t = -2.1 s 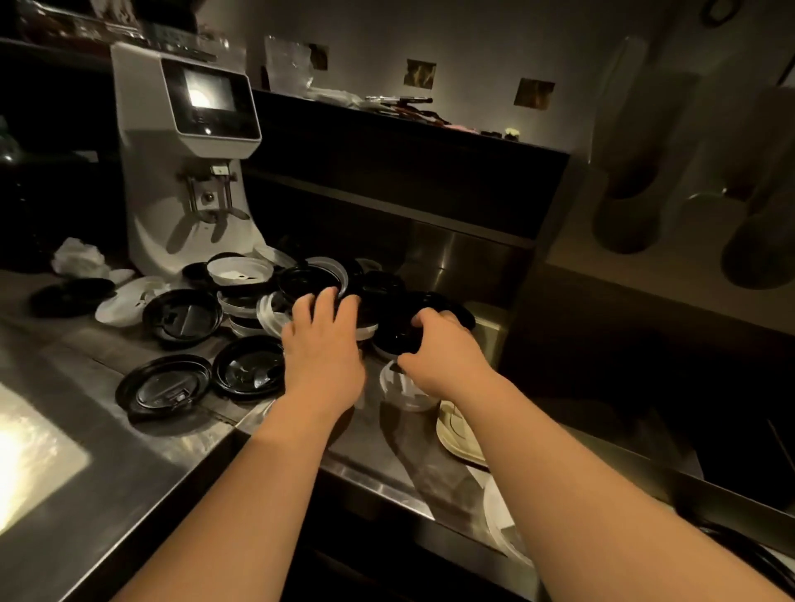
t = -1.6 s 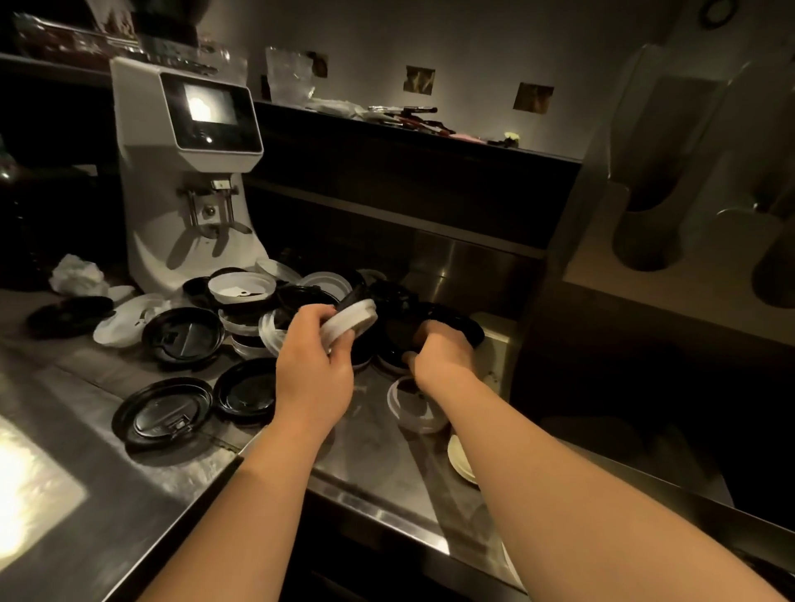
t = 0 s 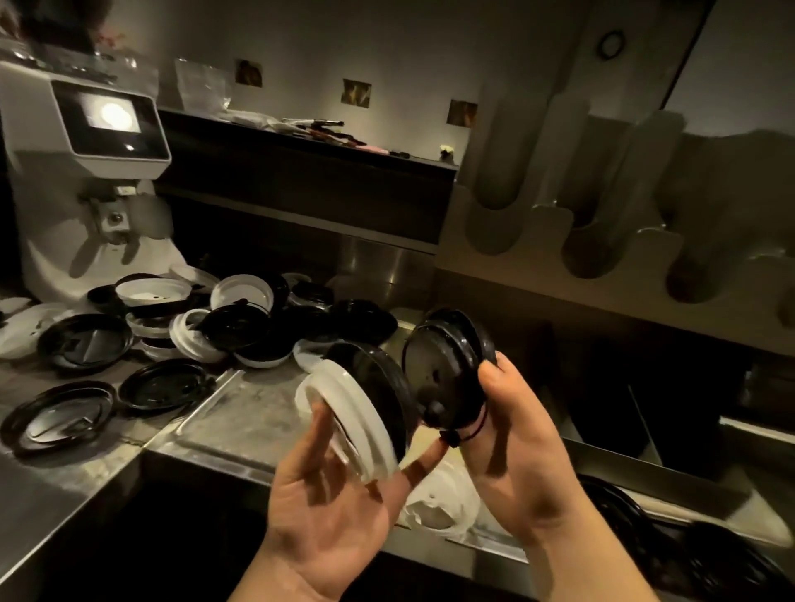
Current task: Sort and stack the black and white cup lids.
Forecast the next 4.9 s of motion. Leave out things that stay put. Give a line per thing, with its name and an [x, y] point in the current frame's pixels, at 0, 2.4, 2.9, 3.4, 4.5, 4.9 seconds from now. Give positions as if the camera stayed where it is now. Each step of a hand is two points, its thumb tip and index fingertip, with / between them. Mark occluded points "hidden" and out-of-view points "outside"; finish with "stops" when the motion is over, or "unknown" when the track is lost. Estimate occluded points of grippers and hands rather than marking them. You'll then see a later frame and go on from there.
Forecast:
white cup lid: [345, 420] [504, 561] [512, 568] [520, 575] [605, 558] [586, 573]
black cup lid: [375, 395] [552, 553] [557, 558] [562, 563] [657, 546] [638, 554]
black cup lid: [465, 357] [728, 505] [759, 500] [618, 498] [652, 525] [670, 538]
black cup lid: [437, 376] outside outside outside [713, 594] outside
left hand: [351, 418]/[401, 374] [517, 516]/[491, 485] unknown
right hand: [470, 364]/[442, 354] [786, 543]/[740, 507] [766, 541]/[770, 511] [678, 542]/[650, 531] outside/[676, 592] outside/[714, 561]

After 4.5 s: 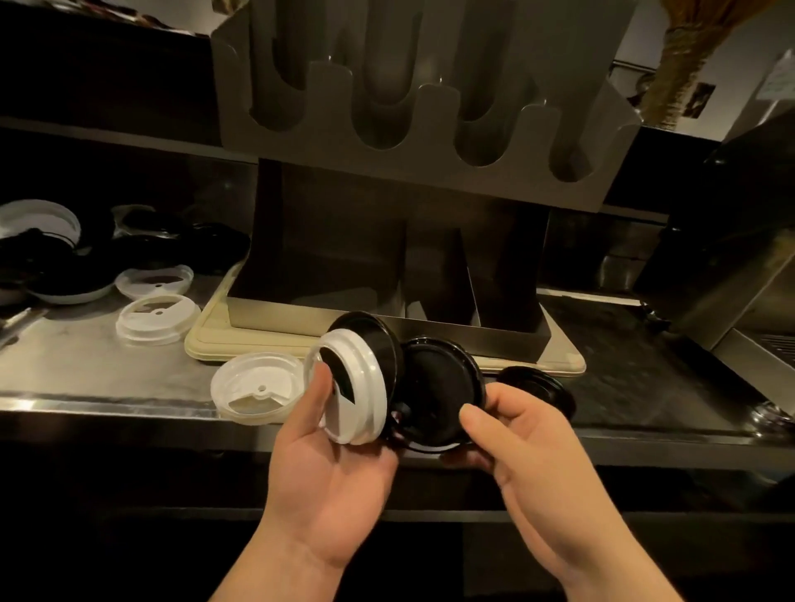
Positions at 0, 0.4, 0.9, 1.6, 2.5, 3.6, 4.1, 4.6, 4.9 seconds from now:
white cup lid: [347, 386] [344, 407] [371, 399] [319, 389] [345, 403] [385, 412] [370, 406] [371, 420] [369, 429]
black cup lid: [371, 360] [375, 378] [402, 370] [347, 360] [371, 372] [497, 370] [515, 360] [454, 331] [436, 357]
black cup lid: [435, 393] [481, 409] [453, 398] [528, 305] [429, 367] [433, 369] [433, 369] [433, 369] hidden
left hand: [330, 370]/[375, 351] [366, 414]/[393, 409] [383, 395]/[427, 366] [306, 378]/[348, 343] [334, 386]/[376, 361] [378, 429]/[402, 387] [354, 415]/[381, 369] [360, 439]/[386, 394] [357, 433]/[380, 400]
right hand: [453, 411]/[436, 409] [524, 404]/[485, 383] [447, 459]/[439, 431] [528, 342]/[525, 318] [440, 408]/[437, 377] [505, 390]/[504, 372] [523, 380]/[531, 362] [457, 311]/[457, 299] [428, 330]/[421, 321]

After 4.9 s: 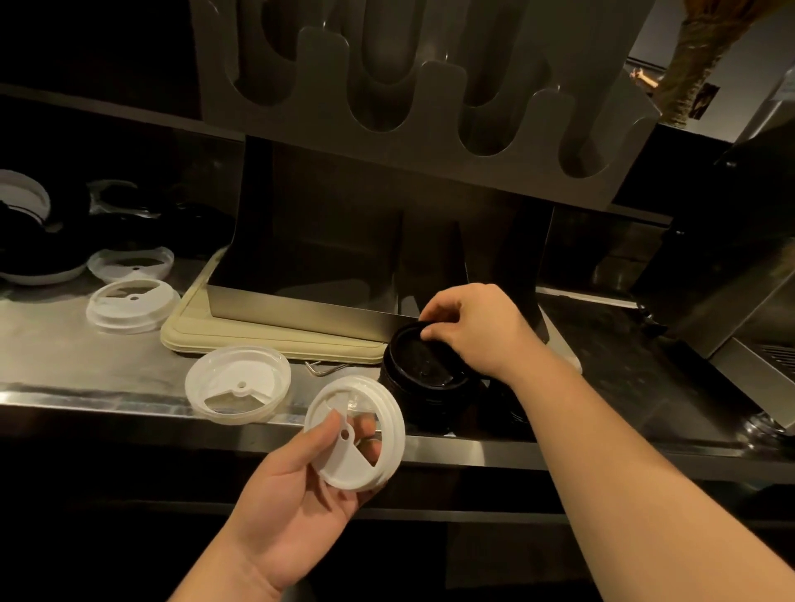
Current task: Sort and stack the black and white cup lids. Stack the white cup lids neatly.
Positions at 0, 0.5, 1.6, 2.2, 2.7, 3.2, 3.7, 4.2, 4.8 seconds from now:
white cup lid: [354, 432] [379, 413] [262, 363] [275, 372] [286, 382] stops
white cup lid: [133, 304] [133, 304] [133, 304] [133, 304] [148, 297] [136, 306] [116, 280] [180, 357] [185, 360]
translucent white cup lid: [130, 264] [130, 264] [130, 264] [130, 264] [130, 264] [124, 258] [108, 208] [236, 266] [275, 305]
left hand: [339, 444]/[368, 403] [359, 395]/[392, 387] [260, 411]/[164, 330] [249, 420]/[175, 333] [162, 306]/[130, 265] [154, 319]/[152, 262] [141, 306]/[129, 228] [184, 404]/[235, 310] [188, 401]/[244, 331]
right hand: [421, 328]/[414, 317] [413, 323]/[412, 313] [252, 386]/[224, 371] [237, 409]/[212, 394] [203, 398]/[175, 384] [195, 383]/[167, 371] [209, 384]/[189, 376] [262, 228]/[272, 179] [256, 259]/[252, 259]

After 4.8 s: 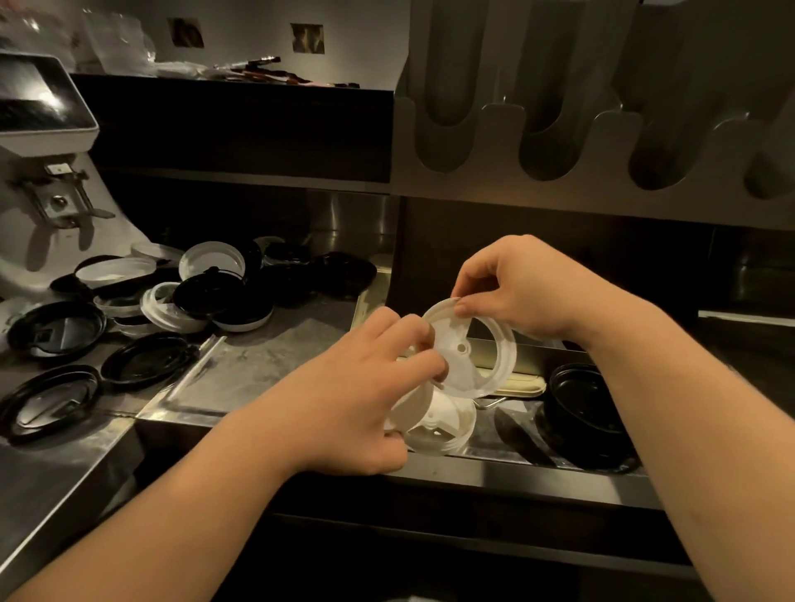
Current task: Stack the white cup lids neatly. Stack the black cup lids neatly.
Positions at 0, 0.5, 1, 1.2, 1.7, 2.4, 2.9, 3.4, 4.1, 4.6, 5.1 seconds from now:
white cup lid: [405, 400] [307, 382] [328, 399] [334, 388] [402, 356] [427, 402] stops
translucent white cup lid: [467, 348] [434, 406] [428, 406] [426, 407] [432, 419] hidden hidden hidden hidden hidden hidden
translucent white cup lid: hidden hidden hidden hidden hidden hidden hidden hidden hidden [380, 354] [447, 324]
white cup lid: hidden hidden hidden hidden hidden hidden hidden hidden [297, 303] [277, 311] [277, 311]
black cup lid: [209, 293] [209, 293] [209, 293] [209, 293] [209, 293] [209, 293] [209, 293] [209, 292] [261, 280] [404, 310] [346, 269]
black cup lid: hidden hidden hidden hidden hidden hidden hidden hidden [273, 285] [396, 307] [323, 271]
left hand: [409, 436]/[453, 373] [268, 350]/[314, 330] [276, 365]/[326, 344] [269, 353]/[328, 330] [359, 300]/[421, 327] [393, 381]/[391, 385] [366, 340]/[361, 352] [247, 321]/[248, 293] [290, 282]/[274, 305] [414, 332]/[408, 321] [358, 287]/[348, 292]
right hand: [448, 307]/[447, 307] [470, 381]/[465, 385] [465, 393]/[456, 375] [456, 370]/[456, 369] [432, 328]/[428, 320] [463, 385]/[449, 373] [447, 359]/[448, 359] [428, 361]/[425, 369] [433, 361]/[430, 374] [422, 309]/[418, 295] [461, 334]/[468, 307]

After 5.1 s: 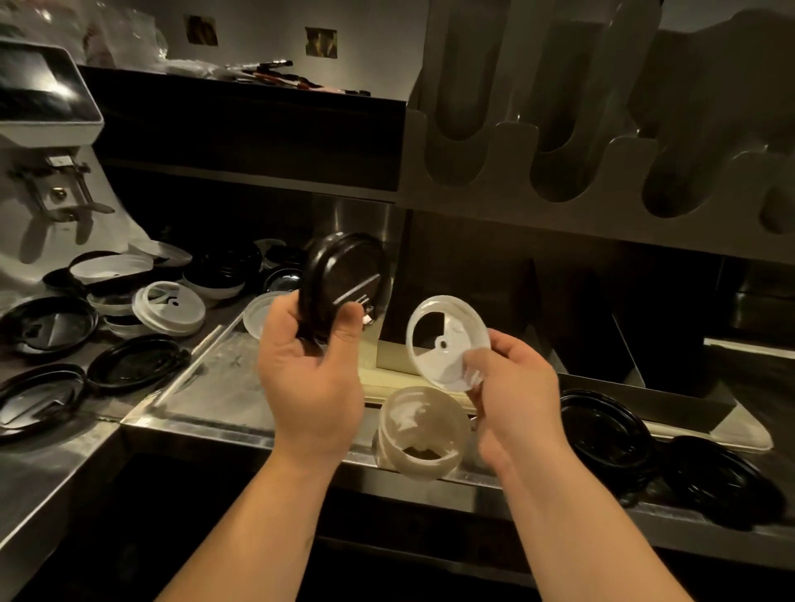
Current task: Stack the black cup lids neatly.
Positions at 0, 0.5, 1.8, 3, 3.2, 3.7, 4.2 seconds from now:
translucent white cup lid: [447, 343] [451, 383] [428, 425] stops
black cup lid: [347, 287] [358, 341] [405, 362] [764, 345] outside outside outside
black cup lid: [323, 285] [347, 342] [366, 345] [514, 348] [566, 350] [697, 419] [694, 411]
left hand: [359, 303]/[348, 308] [364, 358]/[356, 359] [388, 382]/[385, 378] [495, 378]/[537, 358] [546, 381]/[585, 372] [669, 452]/[735, 449] [697, 451]/[739, 454]
right hand: [462, 353]/[470, 327] [442, 343]/[444, 333] [455, 335]/[442, 347] [771, 341]/[789, 313] outside outside outside

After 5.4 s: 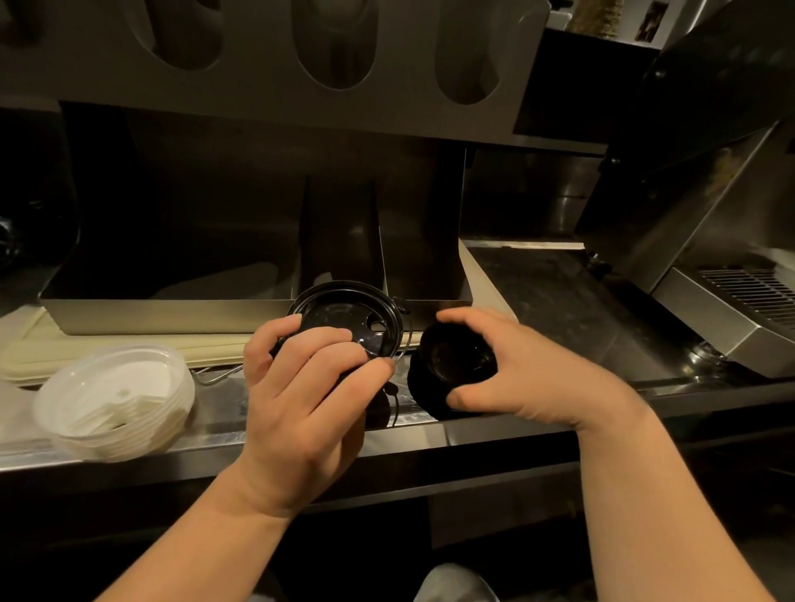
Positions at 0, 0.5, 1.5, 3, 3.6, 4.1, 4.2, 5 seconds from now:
black cup lid: [456, 355] [437, 373] [436, 390] stops
black cup lid: [347, 324] [330, 325] [297, 298] [315, 342] [320, 349] [320, 357] [317, 356] [291, 352]
left hand: [367, 358]/[381, 357] [340, 358]/[361, 351] [295, 350]/[299, 333] [318, 382]/[301, 323] [337, 395]/[284, 302] [343, 394]/[285, 321] [344, 396]/[288, 323] [295, 388]/[263, 293]
right hand: [446, 395]/[434, 310] [428, 401]/[414, 324] [427, 275]/[409, 282] [345, 310]/[346, 302] [356, 310]/[354, 306] [360, 322]/[364, 310] [352, 316]/[355, 293] [278, 327]/[319, 309]

